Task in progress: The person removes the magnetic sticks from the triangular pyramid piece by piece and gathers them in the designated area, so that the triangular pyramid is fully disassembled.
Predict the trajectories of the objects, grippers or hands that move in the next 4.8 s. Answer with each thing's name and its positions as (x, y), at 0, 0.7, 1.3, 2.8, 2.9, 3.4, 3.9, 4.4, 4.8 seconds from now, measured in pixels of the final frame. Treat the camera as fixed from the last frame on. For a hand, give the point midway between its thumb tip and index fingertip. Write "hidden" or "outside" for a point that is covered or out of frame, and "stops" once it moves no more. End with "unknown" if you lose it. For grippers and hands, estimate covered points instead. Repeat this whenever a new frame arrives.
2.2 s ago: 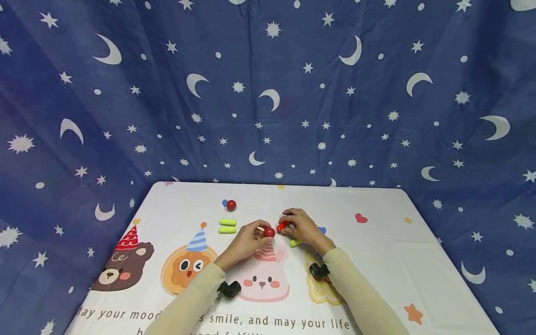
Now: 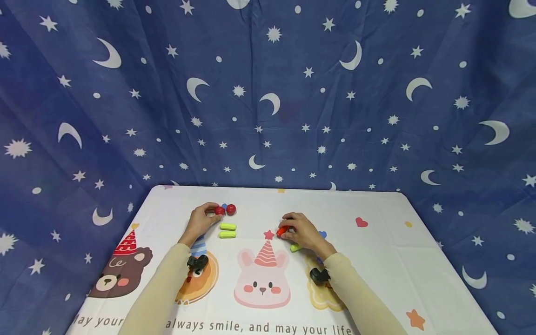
orange-red magnetic stick: (282, 231) (282, 230) (284, 229) (280, 226) (281, 225) (277, 228) (271, 229) (259, 228) (246, 232)
left hand: (220, 211) (217, 207) (239, 208) (280, 227) (280, 227) (279, 228) (272, 230) (259, 230) (247, 233)
right hand: (280, 232) (280, 231) (283, 225) (288, 221) stops

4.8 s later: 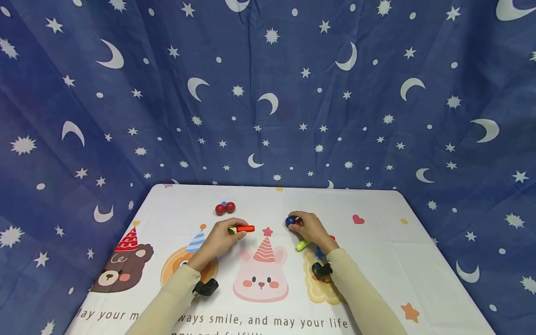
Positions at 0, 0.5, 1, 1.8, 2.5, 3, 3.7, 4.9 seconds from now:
orange-red magnetic stick: (245, 228) (232, 231) (222, 234) stops
left hand: (246, 229) (232, 232) (223, 234) (223, 237) (225, 234) (241, 231) (271, 223) (287, 225)

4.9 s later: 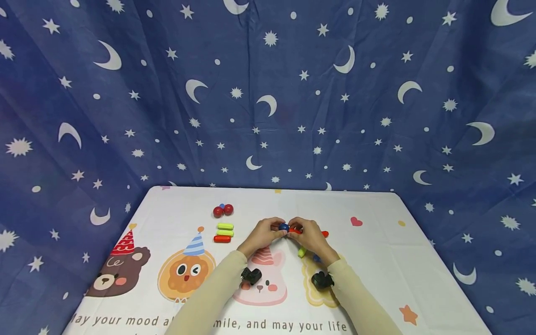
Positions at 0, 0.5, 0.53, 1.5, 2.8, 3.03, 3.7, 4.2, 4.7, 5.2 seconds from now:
dark blue magnetic ball: (284, 228) (283, 227) (283, 227) (275, 223) (229, 219) (222, 218) (205, 216) stops
left hand: (285, 227) (285, 227) (285, 227) (277, 223) (231, 218) (224, 216) (206, 214) stops

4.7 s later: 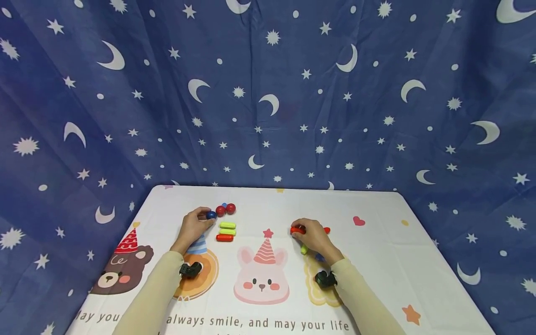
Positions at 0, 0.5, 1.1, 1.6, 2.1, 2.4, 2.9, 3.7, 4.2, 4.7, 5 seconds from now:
orange-red magnetic stick: (297, 230) (297, 229) (298, 231) (296, 230) (293, 232) (289, 231) (287, 233) (283, 232) (282, 232) (279, 232) (277, 232)
yellow-green magnetic stick: (303, 250) (303, 250) (303, 248) (302, 248) (298, 249) (295, 249) stops
magnetic pyramid section with green ball: (318, 256) (318, 255) (319, 255) (307, 232) (304, 233) (301, 233) stops
left hand: (211, 215) (211, 213) (220, 209) (247, 218) (268, 223) (276, 226) (281, 232) (283, 234) (283, 234) (280, 233) (278, 233)

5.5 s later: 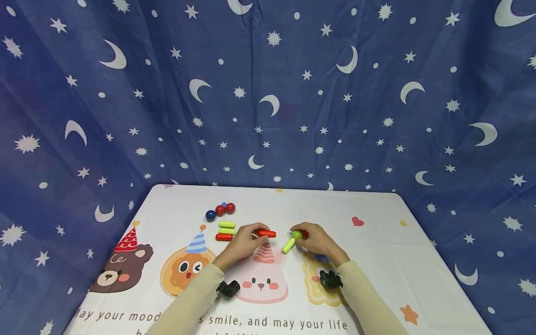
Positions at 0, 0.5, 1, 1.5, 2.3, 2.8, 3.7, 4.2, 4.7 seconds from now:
orange-red magnetic stick: (267, 234) (251, 235) (235, 237) (224, 238) (219, 242) stops
left hand: (269, 235) (252, 236) (237, 237) (226, 239) (219, 242) (218, 241) (243, 238) (263, 238) (274, 235)

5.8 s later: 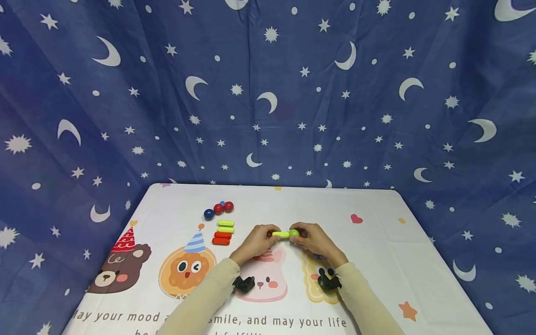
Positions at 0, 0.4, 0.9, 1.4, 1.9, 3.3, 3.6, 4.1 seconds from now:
yellow-green magnetic stick: (281, 234) (280, 234) (267, 240) (254, 240) (237, 238) (217, 245) stops
left hand: (279, 235) (278, 236) (268, 240) (254, 242) (237, 240) (217, 245) stops

